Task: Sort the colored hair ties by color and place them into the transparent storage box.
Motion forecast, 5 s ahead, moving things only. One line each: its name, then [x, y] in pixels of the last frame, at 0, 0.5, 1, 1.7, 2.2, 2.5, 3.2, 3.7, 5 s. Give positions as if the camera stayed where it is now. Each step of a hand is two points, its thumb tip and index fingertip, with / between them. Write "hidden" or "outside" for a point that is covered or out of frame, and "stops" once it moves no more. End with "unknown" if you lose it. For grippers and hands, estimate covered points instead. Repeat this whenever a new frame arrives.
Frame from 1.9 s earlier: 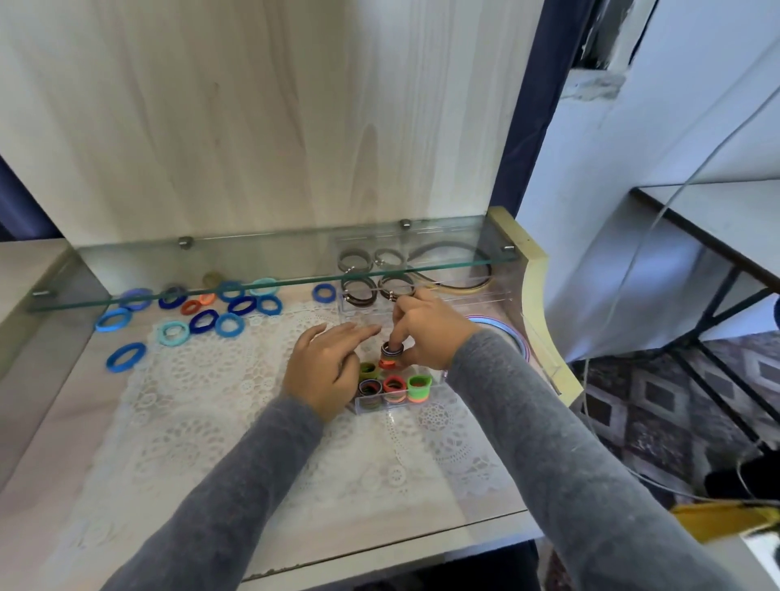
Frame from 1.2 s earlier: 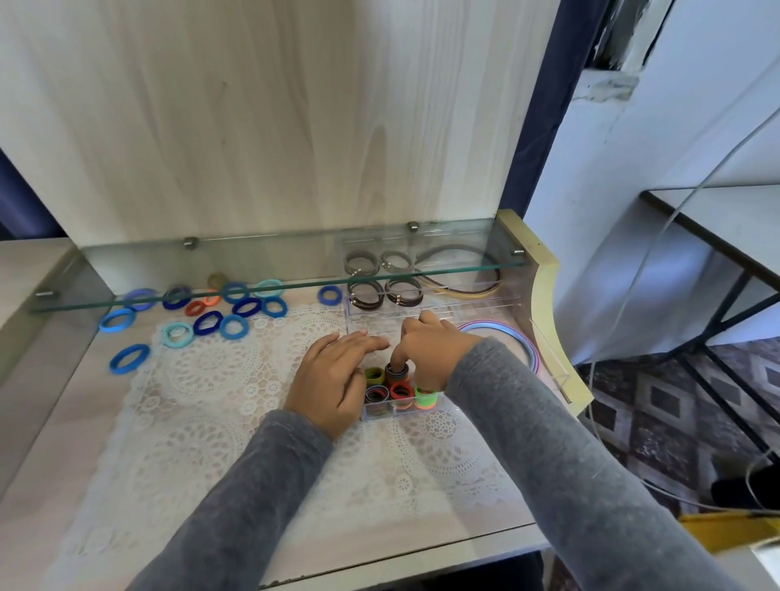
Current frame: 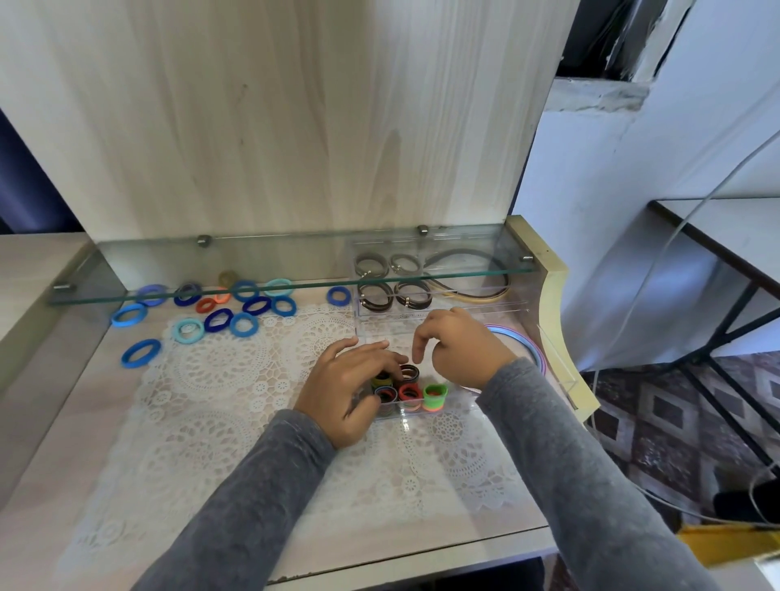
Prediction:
left hand: [371, 401]/[399, 375] [376, 368]/[394, 358] [377, 359]/[392, 364] [383, 362]/[397, 362] [384, 361]/[398, 363] [384, 361]/[398, 363] [377, 357]/[394, 355] [293, 352]/[303, 334] [193, 330]/[189, 317]
right hand: [446, 348]/[412, 358] [428, 348]/[414, 359] [429, 361]/[404, 360] [421, 361]/[404, 360] [425, 357]/[421, 365] [424, 357]/[417, 365] [426, 363]/[410, 362] [359, 347]/[348, 332] [249, 328]/[250, 315]

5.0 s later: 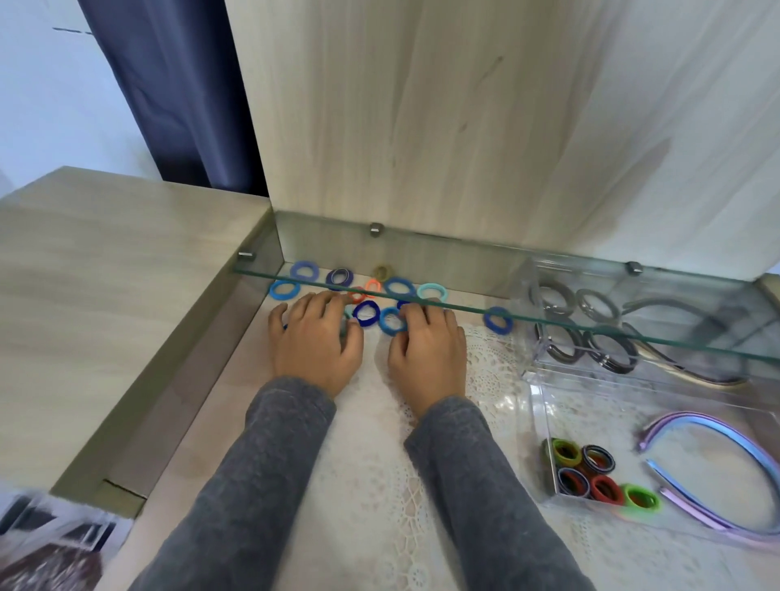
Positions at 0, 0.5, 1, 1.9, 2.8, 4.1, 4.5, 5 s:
small red hair tie: [356, 295] [354, 299] [352, 304] [354, 315] [348, 372] hidden hidden hidden
small orange hair tie: [373, 286] [373, 286] [379, 300] [383, 299] [351, 365] stops
small olive green hair tie: [384, 273] [384, 273] [384, 273] [384, 273] [384, 273] [384, 273] [366, 291] [365, 289]
left hand: [348, 324]/[342, 306] [347, 310]/[347, 312] [342, 309]/[342, 311] [345, 325]/[348, 320] [319, 372]/[330, 346] [323, 281]/[321, 283] [337, 277]/[333, 280] [337, 277]/[337, 278]
right hand: [405, 337]/[403, 320] [373, 305]/[371, 293] [388, 305]/[385, 301] [388, 304]/[385, 301] [358, 371]/[358, 366] [371, 301]/[372, 295] [365, 298]/[368, 295] [370, 293]/[369, 294]

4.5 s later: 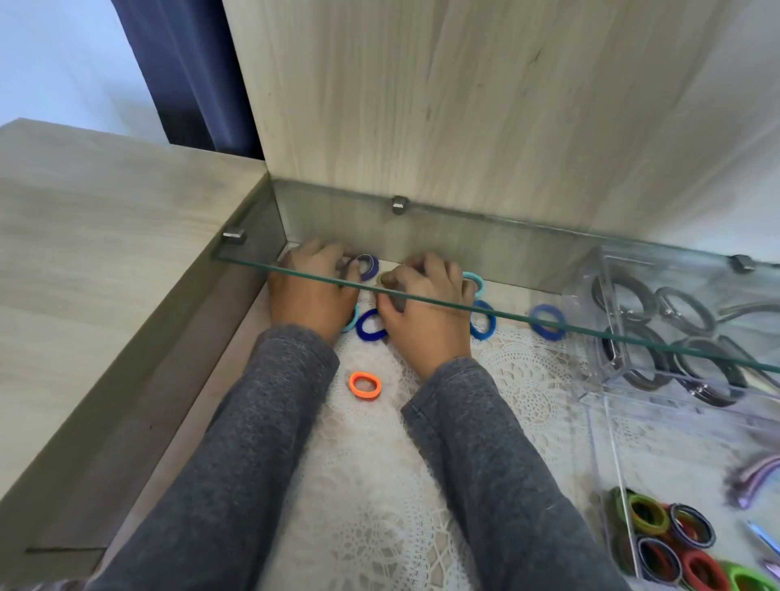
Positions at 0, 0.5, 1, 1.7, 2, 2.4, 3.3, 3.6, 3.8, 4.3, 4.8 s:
small olive green hair tie: [388, 280] [388, 278] [401, 306] [404, 384] [404, 380] [376, 380] [366, 388] stops
black and white striped hair tie: [363, 264] [357, 267] [343, 297] [321, 371] [326, 367] [337, 357] [357, 364] [368, 372] [368, 375] stops
left hand: [351, 263]/[347, 264] [352, 263]/[351, 262] [330, 296]/[329, 288] [313, 386]/[315, 376] [326, 390]/[319, 376] [328, 374]/[327, 365] [334, 375]/[340, 364] [339, 382]/[351, 364] [337, 391]/[354, 366] [337, 390]/[355, 362] [330, 375]/[342, 347]
right hand: [386, 290]/[390, 285] [393, 284]/[391, 284] [412, 314]/[409, 309] [403, 388]/[408, 377] [408, 381]/[406, 375] [387, 387]/[383, 377] [366, 393]/[376, 378] [391, 402]/[390, 370] [389, 397]/[388, 371] [380, 406]/[377, 371] [379, 410]/[365, 374]

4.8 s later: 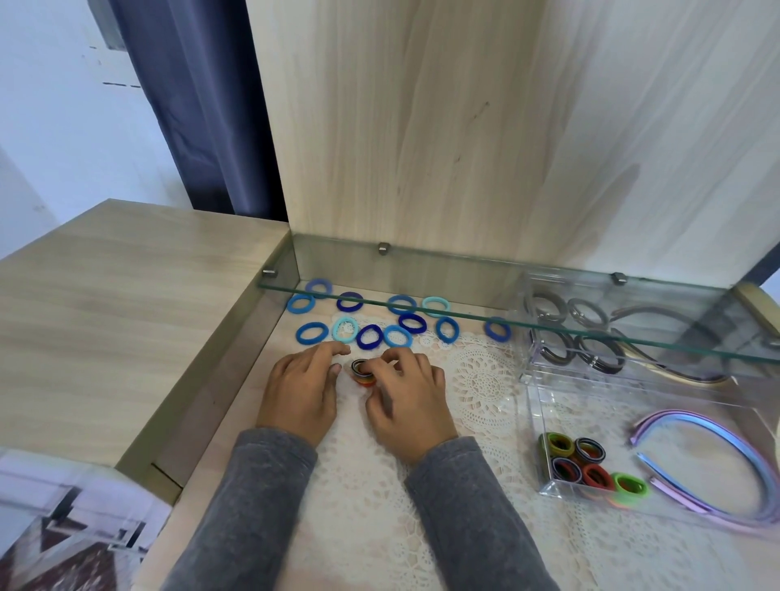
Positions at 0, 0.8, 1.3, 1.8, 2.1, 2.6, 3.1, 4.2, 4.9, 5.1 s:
small orange hair tie: [364, 380] [385, 406] [403, 430] [455, 435] [519, 432] [606, 439] [609, 449] [613, 466] hidden hidden
small olive green hair tie: [363, 375] [385, 402] [407, 429] [462, 434] [528, 431] [620, 439] [620, 448] hidden hidden hidden
black and white striped hair tie: [362, 368] [387, 395] [412, 423] [468, 429] [535, 425] [627, 432] [624, 441] [624, 460] stops
left hand: [336, 370]/[344, 349] [332, 389]/[351, 371] [375, 436]/[408, 402] [428, 432]/[460, 401] [497, 433]/[529, 399] [580, 437]/[604, 411] [593, 470]/[601, 426] [608, 497]/[609, 426] stops
right hand: [373, 391]/[362, 367] [383, 407]/[384, 388] [396, 422]/[403, 415] [453, 432]/[456, 420] [519, 431]/[519, 419] [612, 443]/[604, 426] [609, 454]/[604, 440] [636, 454]/[596, 443] [667, 448]/[641, 458] [667, 454]/[637, 462]

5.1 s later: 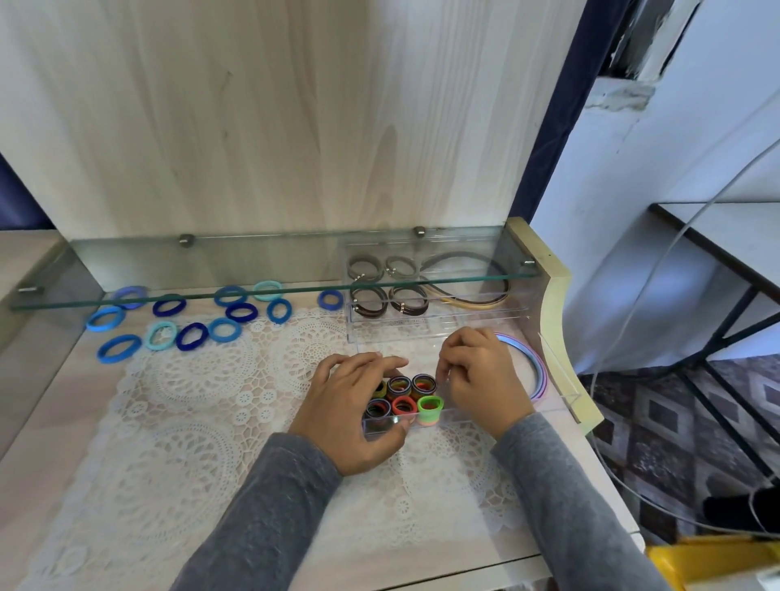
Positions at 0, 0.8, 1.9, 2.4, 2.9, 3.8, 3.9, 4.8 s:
left hand: [407, 419]/[406, 360] [405, 418]/[405, 360] [406, 419]/[401, 357] [368, 368]/[382, 354] [366, 363]/[373, 379] [364, 362]/[369, 382] [363, 362]/[370, 383] [236, 363]/[234, 337]
right hand: [456, 369]/[439, 383] [453, 365]/[426, 365] [458, 375]/[441, 385] [454, 385]/[442, 400] [442, 366]/[414, 365] [425, 366]/[395, 368] [423, 366]/[395, 368] [286, 355]/[281, 329]

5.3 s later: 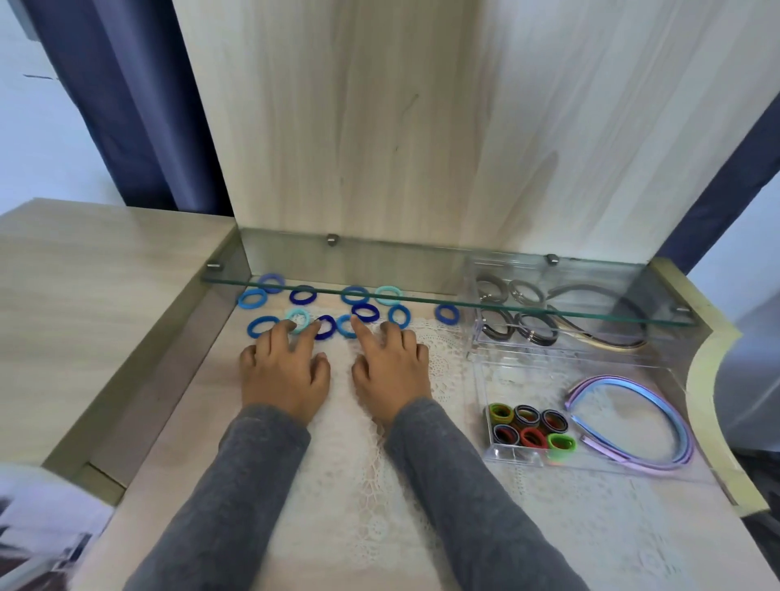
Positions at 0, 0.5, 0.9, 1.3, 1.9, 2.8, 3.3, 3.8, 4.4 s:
navy blue hair tie: [323, 327] [326, 343] [342, 353] [342, 361] [342, 361] [342, 361] [342, 361] [371, 382] [444, 367]
light blue hair tie: [347, 325] [353, 334] [363, 334] [341, 347] [342, 356] [342, 356] [342, 356] [371, 377] [445, 362]
medium blue hair tie: [262, 327] [262, 327] [262, 327] [262, 327] [262, 335] [338, 347] [346, 351] [375, 372] [454, 358]
left hand: [315, 362]/[307, 336] [319, 361]/[313, 352] [326, 365]/[331, 357] [283, 351]/[285, 332] [264, 344]/[260, 341] [335, 361]/[333, 336] [334, 370]/[330, 335] [357, 396]/[363, 362] [432, 375]/[447, 341]
right hand: [361, 357]/[357, 314] [361, 343]/[363, 333] [377, 342]/[372, 337] [362, 355]/[354, 348] [383, 352]/[372, 332] [369, 362]/[348, 336] [364, 363]/[349, 346] [385, 377]/[375, 364] [461, 367]/[447, 353]

